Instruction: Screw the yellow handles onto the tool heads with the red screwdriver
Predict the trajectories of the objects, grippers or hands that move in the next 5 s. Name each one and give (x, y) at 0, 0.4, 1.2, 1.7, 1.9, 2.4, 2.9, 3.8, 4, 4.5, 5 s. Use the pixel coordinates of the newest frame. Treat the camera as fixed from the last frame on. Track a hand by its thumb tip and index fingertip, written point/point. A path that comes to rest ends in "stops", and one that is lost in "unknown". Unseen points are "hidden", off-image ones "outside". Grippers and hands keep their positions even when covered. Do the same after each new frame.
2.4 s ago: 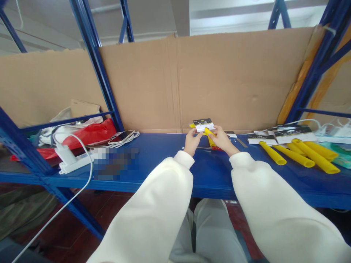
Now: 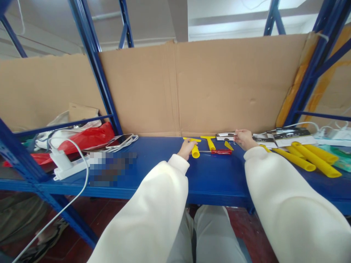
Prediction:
yellow T-shaped scraper handle: (194, 148) (196, 149) (197, 149) (195, 150) (195, 149) (189, 150) (185, 150) (182, 149) (182, 149) (182, 149) (184, 151)
red screwdriver: (218, 152) (218, 152) (218, 152) (218, 152) (218, 152) (215, 153) (217, 152) (221, 145) stops
left hand: (198, 142)/(192, 137) (200, 144)/(193, 138) (199, 144)/(195, 138) (198, 145)/(193, 138) (198, 144)/(196, 138) (194, 145)/(193, 143) (189, 145)/(188, 143) (187, 144)/(187, 142) (188, 144)/(188, 143) stops

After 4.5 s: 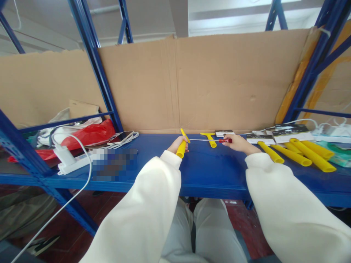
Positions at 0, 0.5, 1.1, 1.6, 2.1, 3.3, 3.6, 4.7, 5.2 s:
yellow T-shaped scraper handle: (182, 145) (184, 147) (189, 146) (189, 149) stops

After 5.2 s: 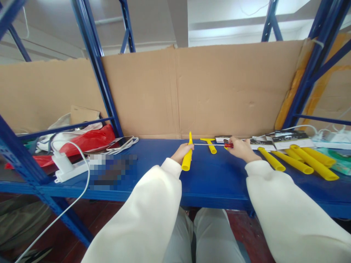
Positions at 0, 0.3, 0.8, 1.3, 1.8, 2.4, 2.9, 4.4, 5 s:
yellow T-shaped scraper handle: (188, 155) (187, 155) (188, 155) (188, 154) (187, 154) (187, 154) (187, 154) (196, 160) (195, 159)
red screwdriver: (223, 145) (223, 146) (223, 147) (224, 147) (224, 148) (225, 146) (223, 150) (222, 163) (222, 163)
left hand: (193, 149)/(193, 147) (193, 149)/(193, 147) (194, 148)/(194, 147) (195, 147)/(195, 147) (194, 147)/(193, 147) (195, 147)/(193, 148) (195, 147)/(193, 147) (205, 156)/(204, 154) (203, 153)/(203, 151)
right hand: (228, 146)/(228, 145) (229, 146)/(229, 145) (229, 145)/(229, 144) (230, 146)/(230, 145) (230, 147)/(229, 146) (230, 146)/(229, 144) (229, 149)/(226, 147) (209, 152)/(208, 153) (212, 148)/(211, 149)

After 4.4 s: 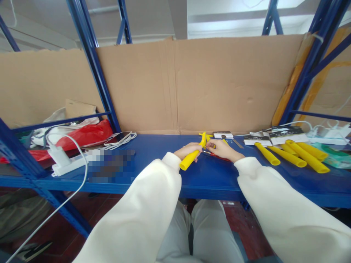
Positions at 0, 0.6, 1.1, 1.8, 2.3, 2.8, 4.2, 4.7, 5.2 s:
yellow T-shaped scraper handle: (194, 155) (193, 154) (192, 150) (221, 145) (200, 146) (182, 147) (182, 147) (182, 148) (183, 150)
left hand: (202, 151)/(202, 149) (201, 148)/(200, 146) (198, 143)/(198, 143) (227, 140)/(226, 139) unknown
right hand: (206, 147)/(205, 148) (210, 143)/(208, 145) (235, 143)/(233, 144) (238, 134)/(236, 135) (237, 136)/(234, 137) (224, 144)/(221, 145) (227, 148)/(227, 150) (233, 146)/(227, 145) (230, 145)/(226, 143)

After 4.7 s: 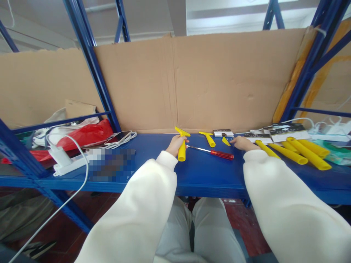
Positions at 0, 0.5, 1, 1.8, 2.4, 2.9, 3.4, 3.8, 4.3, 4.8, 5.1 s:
red screwdriver: (216, 153) (216, 153) (216, 153) (215, 145) (216, 138) stops
left hand: (186, 138)/(188, 135) (188, 142)/(185, 136) (187, 146)/(184, 136) unknown
right hand: (233, 144)/(228, 143) (231, 143)/(226, 141) (218, 139)/(222, 145) (219, 150)/(217, 147) (217, 141)/(217, 142) stops

